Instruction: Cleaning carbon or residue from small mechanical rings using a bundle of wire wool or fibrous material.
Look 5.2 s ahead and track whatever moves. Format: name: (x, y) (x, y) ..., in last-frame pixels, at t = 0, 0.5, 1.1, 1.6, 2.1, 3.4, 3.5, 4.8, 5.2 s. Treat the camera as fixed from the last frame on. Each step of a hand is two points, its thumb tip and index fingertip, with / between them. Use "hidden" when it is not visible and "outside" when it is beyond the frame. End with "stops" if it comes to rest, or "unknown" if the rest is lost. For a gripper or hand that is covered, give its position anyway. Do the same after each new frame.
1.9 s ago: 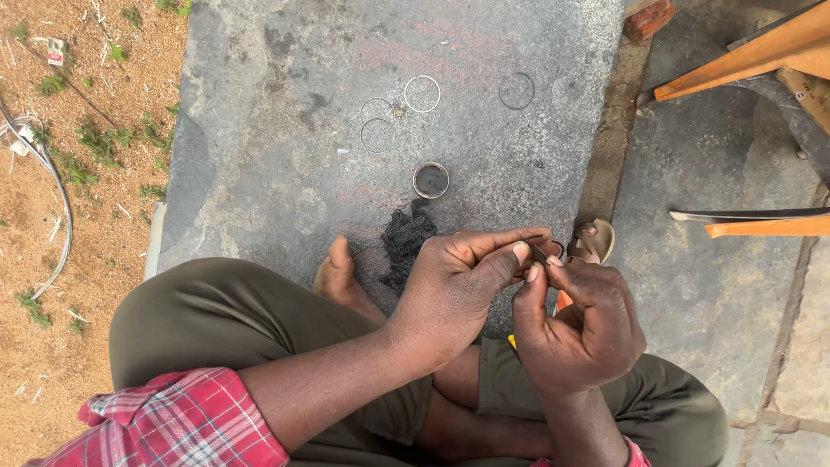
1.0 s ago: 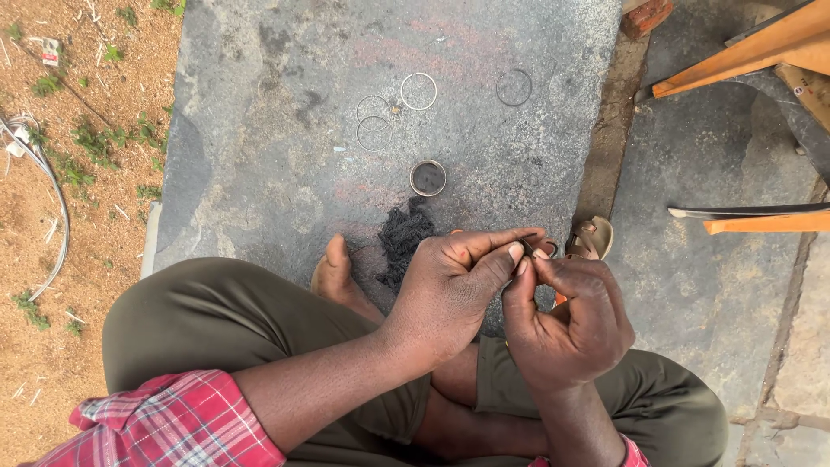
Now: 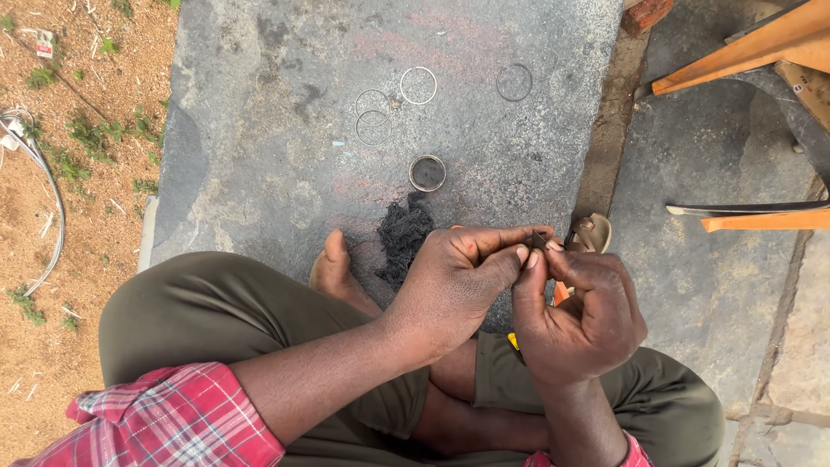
right hand: (536, 248)/(554, 262) (533, 251)/(550, 262) (534, 250)/(549, 262) (552, 253)/(568, 261) (530, 249)/(547, 261) (529, 246)/(547, 253) (534, 246)/(553, 255) (523, 251)/(537, 262) (545, 248)/(561, 252)

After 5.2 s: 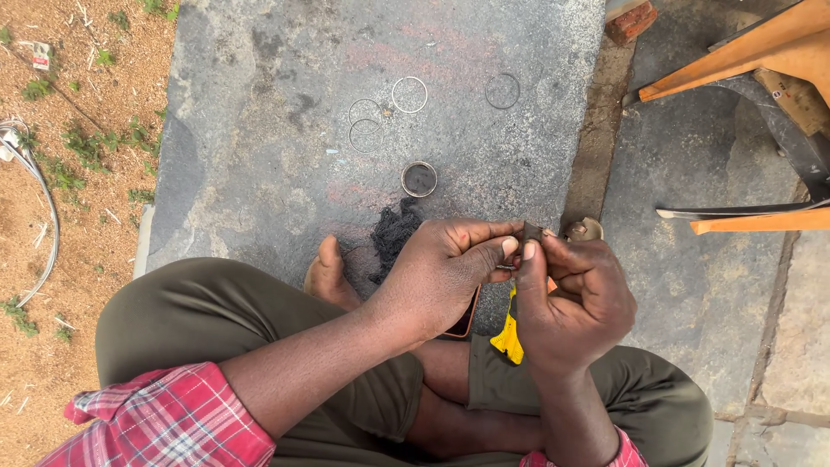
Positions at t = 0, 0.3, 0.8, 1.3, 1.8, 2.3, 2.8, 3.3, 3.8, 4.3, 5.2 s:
yellow utility knife with dark blade: (532, 236) (536, 236) (536, 237) (531, 239) (530, 237) (530, 242) (526, 238) (527, 243) (519, 242) stops
right hand: (534, 245)/(549, 248) (539, 245)/(555, 243) (537, 243)/(555, 249) (529, 244)/(547, 254) (527, 243)/(544, 248) (527, 248)/(548, 261) (524, 242)/(539, 255) (526, 248)/(544, 259) (518, 248)/(535, 257) (517, 246)/(532, 255) (515, 249)/(529, 262)

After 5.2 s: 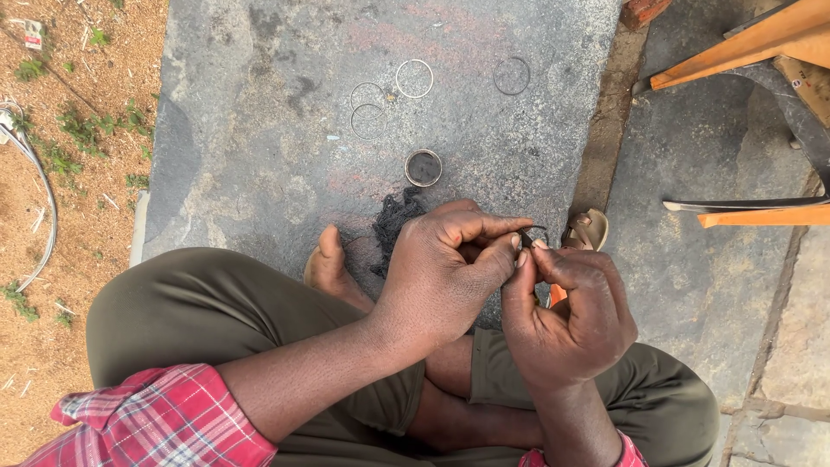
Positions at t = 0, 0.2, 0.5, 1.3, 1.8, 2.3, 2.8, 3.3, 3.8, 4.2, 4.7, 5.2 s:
left hand: (517, 246)/(526, 228) (515, 246)/(524, 228) (510, 243)/(521, 227) (513, 245)/(522, 231) (514, 244)/(524, 229) (517, 246)/(524, 230) (511, 244)/(521, 228) (513, 247)/(520, 229) (515, 248)/(519, 232) (517, 248)/(512, 245) stops

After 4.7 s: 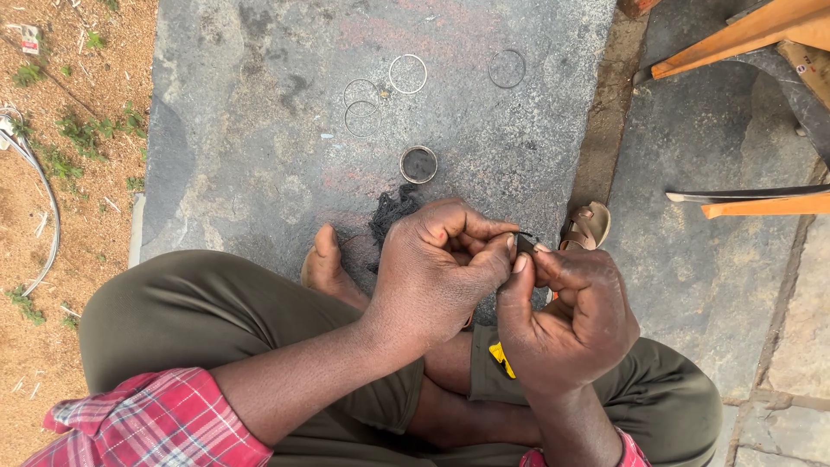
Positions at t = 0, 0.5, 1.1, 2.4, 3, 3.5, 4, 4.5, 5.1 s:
yellow utility knife with dark blade: (524, 246) (525, 251) (521, 246) (526, 253) (539, 247) (544, 233) (533, 234) (530, 241) (527, 244)
left hand: (510, 245)/(508, 241) (509, 245)/(507, 239) (509, 246)/(507, 243) (505, 246)/(503, 241) (499, 232)/(505, 230) (497, 232)/(507, 227) (504, 235)/(521, 228) (506, 236)/(526, 228) (516, 245)/(527, 226)
right hand: (523, 254)/(543, 258) (522, 257)/(542, 262) (520, 252)/(538, 257) (525, 259)/(548, 261) (540, 256)/(562, 258) (547, 241)/(559, 247) (535, 242)/(553, 248) (530, 247)/(550, 257) (526, 250)/(545, 258)

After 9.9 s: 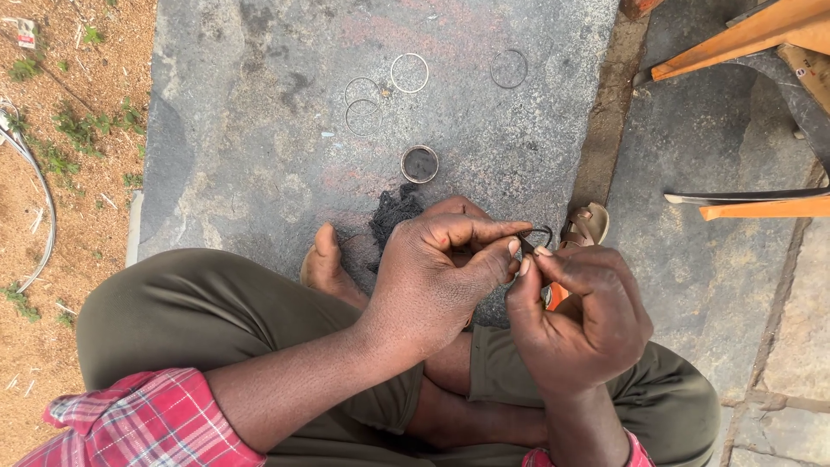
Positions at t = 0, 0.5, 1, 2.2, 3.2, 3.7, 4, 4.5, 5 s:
right hand: (527, 252)/(547, 260) (519, 252)/(538, 271) (547, 256)/(559, 253) (530, 252)/(549, 266) stops

